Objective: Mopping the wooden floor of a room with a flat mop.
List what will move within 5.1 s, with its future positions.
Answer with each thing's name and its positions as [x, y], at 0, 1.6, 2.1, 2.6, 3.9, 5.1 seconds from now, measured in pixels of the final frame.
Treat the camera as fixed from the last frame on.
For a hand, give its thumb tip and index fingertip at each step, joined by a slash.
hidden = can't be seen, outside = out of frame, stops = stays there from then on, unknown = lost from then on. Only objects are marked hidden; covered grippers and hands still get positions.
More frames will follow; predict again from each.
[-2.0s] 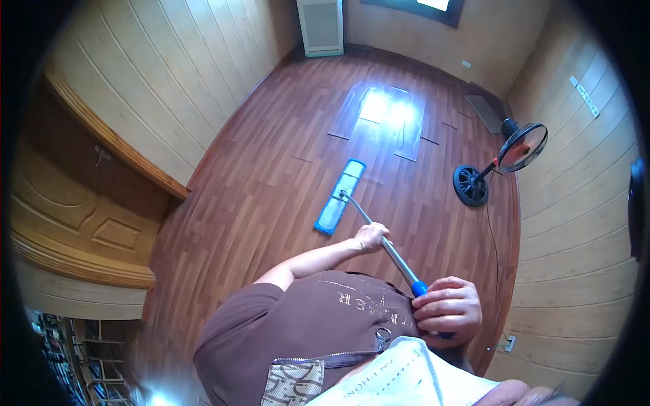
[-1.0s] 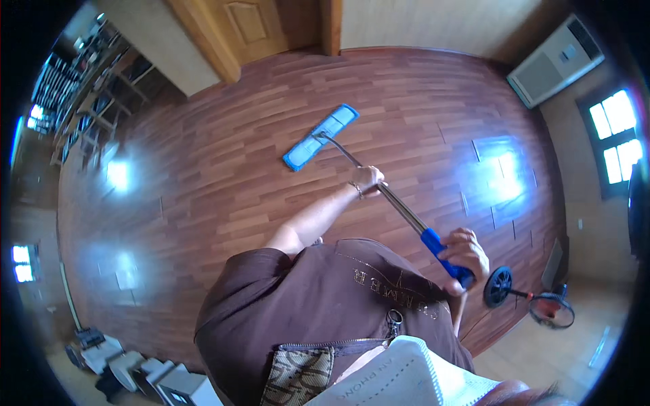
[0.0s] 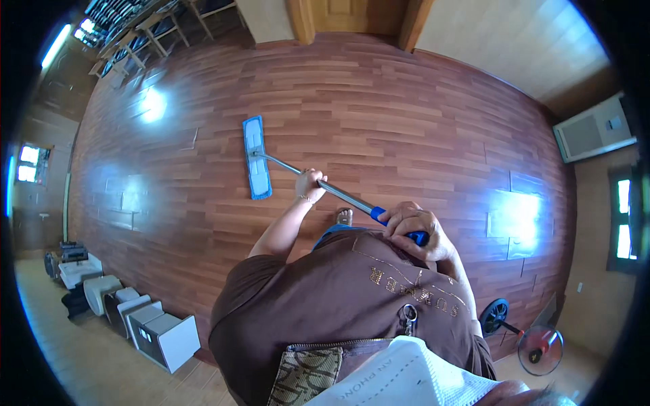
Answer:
blue flat mop with metal handle: [327, 187] [464, 344] [361, 288] [242, 271] [316, 368] [290, 383]
left hand: [325, 178]/[317, 183] [454, 330]/[451, 323] [372, 257]/[362, 257] [256, 244]/[252, 249] [323, 315]/[317, 320] outside
right hand: [394, 241]/[395, 240] outside outside/[402, 392] [276, 341]/[273, 340] outside [291, 341]/[291, 334]

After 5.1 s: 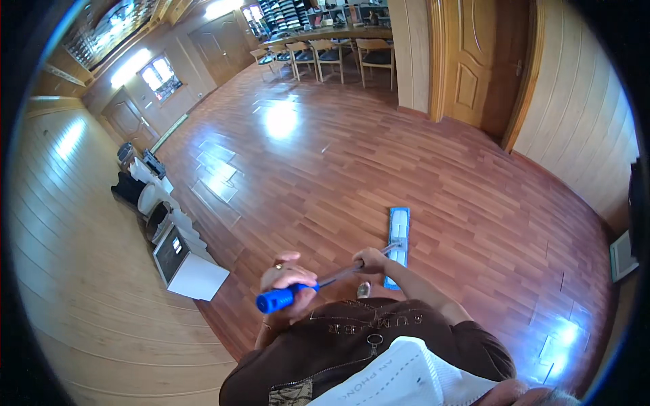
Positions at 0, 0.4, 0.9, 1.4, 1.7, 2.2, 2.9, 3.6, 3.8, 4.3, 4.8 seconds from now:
blue flat mop with metal handle: [350, 270] [373, 254] [463, 277] [489, 334] [480, 365] [463, 370] [436, 333] [281, 335] [248, 353] [287, 384] [399, 396]
left hand: [315, 287]/[309, 281] [302, 245]/[307, 242] [432, 264]/[430, 258] [479, 312]/[482, 307] [484, 339]/[487, 337] [477, 339]/[480, 337] [388, 346]/[394, 329] [217, 387]/[212, 375] outside/[180, 392] outside outside
right hand: [354, 270]/[358, 265] [372, 261]/[371, 259] [450, 281]/[452, 282] [475, 336]/[476, 336] [465, 361]/[464, 367] [443, 373]/[444, 374] [425, 335]/[430, 334] [299, 326]/[300, 323] [266, 345]/[264, 342] [299, 376]/[298, 372] [406, 381]/[405, 377]

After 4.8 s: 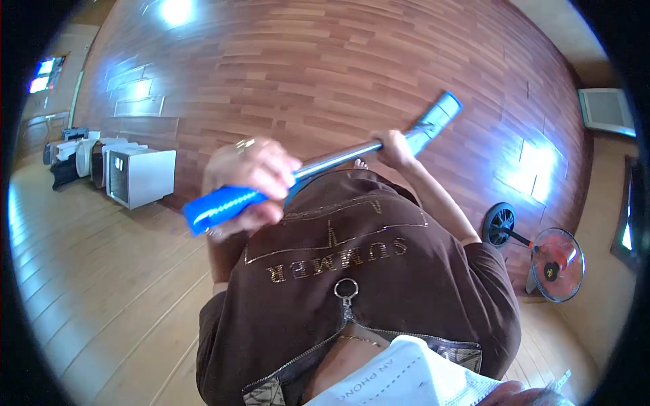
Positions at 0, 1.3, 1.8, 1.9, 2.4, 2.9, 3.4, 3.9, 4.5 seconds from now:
blue flat mop with metal handle: [368, 147] [311, 167] [343, 134] [329, 140] [289, 154] [254, 202] [235, 182] [318, 116] [397, 128]
left hand: [280, 222]/[282, 195] [415, 278]/[336, 229] [366, 138]/[351, 131] [355, 141]/[343, 134] [316, 144]/[310, 144] [272, 193]/[269, 193] [255, 174]/[251, 177] [332, 125]/[330, 120] [397, 128]/[395, 128]
right hand: [376, 151]/[373, 145] [317, 134]/[312, 126] [542, 279]/[545, 188] [534, 295]/[531, 221] [465, 268]/[450, 226] [329, 211]/[312, 207] [288, 188]/[270, 184] [441, 266]/[443, 220] [511, 290]/[511, 272]

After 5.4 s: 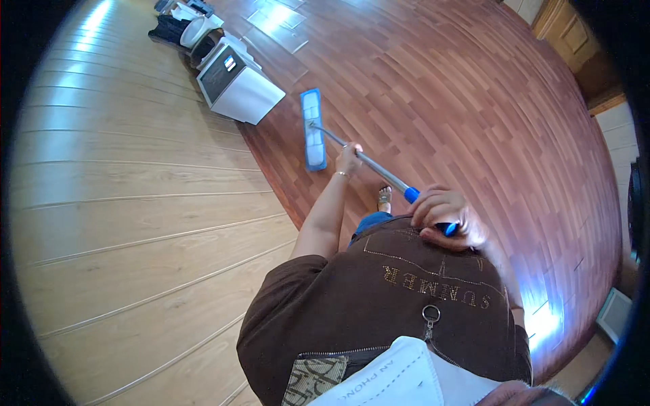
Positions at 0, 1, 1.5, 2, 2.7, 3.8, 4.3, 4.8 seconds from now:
blue flat mop with metal handle: [365, 158] [427, 143] [479, 231] [482, 197] [428, 63] [413, 40] [487, 51] [506, 70]
left hand: [355, 154]/[356, 153] [420, 146]/[421, 143] [472, 234]/[476, 229] [482, 201]/[481, 201] [425, 80]/[421, 79] [405, 69]/[400, 67] [484, 84]/[480, 77] [498, 107]/[498, 102]
right hand: [421, 236]/[431, 231] [480, 241]/[481, 238] [439, 347]/[450, 337] [457, 284]/[458, 282] [484, 87]/[483, 76] [479, 20]/[472, 14] [532, 56]/[533, 49] [534, 56]/[541, 60]

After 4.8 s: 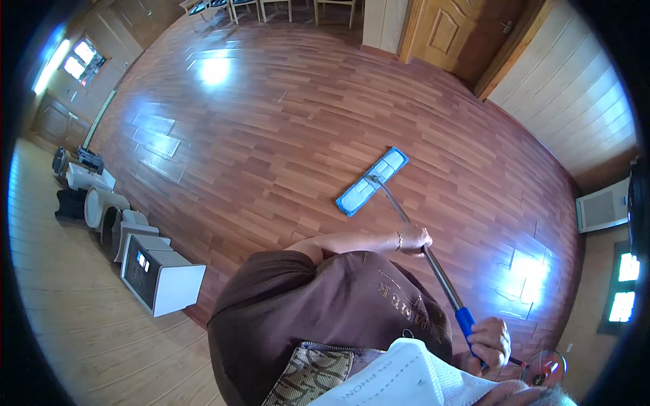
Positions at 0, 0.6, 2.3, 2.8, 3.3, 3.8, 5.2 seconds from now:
blue flat mop with metal handle: [429, 254] [332, 192] [333, 227] [384, 228] [319, 170] [246, 193] [283, 245]
left hand: [421, 251]/[420, 246] [342, 187]/[333, 188] [344, 224]/[333, 226] [388, 227]/[384, 224] [332, 174]/[329, 174] [257, 192]/[256, 190] [295, 229]/[290, 217]
right hand: [467, 359]/[475, 345] [364, 250]/[370, 243] [430, 303]/[426, 284] [419, 335]/[425, 316] [329, 233]/[331, 222] [274, 230]/[267, 222] [255, 314]/[223, 297]

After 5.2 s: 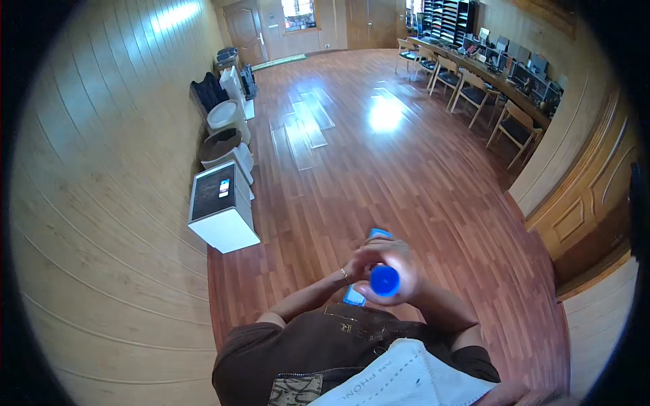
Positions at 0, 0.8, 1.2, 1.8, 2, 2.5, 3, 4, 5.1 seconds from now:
blue flat mop with metal handle: [380, 272] [353, 259] [392, 244] [455, 329] [443, 365] outside outside [483, 314] [508, 388]
left hand: [380, 274]/[382, 263] [312, 256]/[300, 235] [340, 201]/[341, 187] [465, 275]/[466, 271] [469, 312]/[472, 312] [470, 376]/[473, 381] [486, 388]/[494, 388] [479, 356]/[498, 332] [541, 350]/[545, 351]
right hand: [355, 288]/[357, 257] [349, 268]/[358, 268] [378, 256]/[383, 258] [436, 331]/[437, 334] [422, 364]/[424, 365] [396, 401]/[394, 403] outside [451, 303]/[455, 304] [481, 392]/[482, 392]

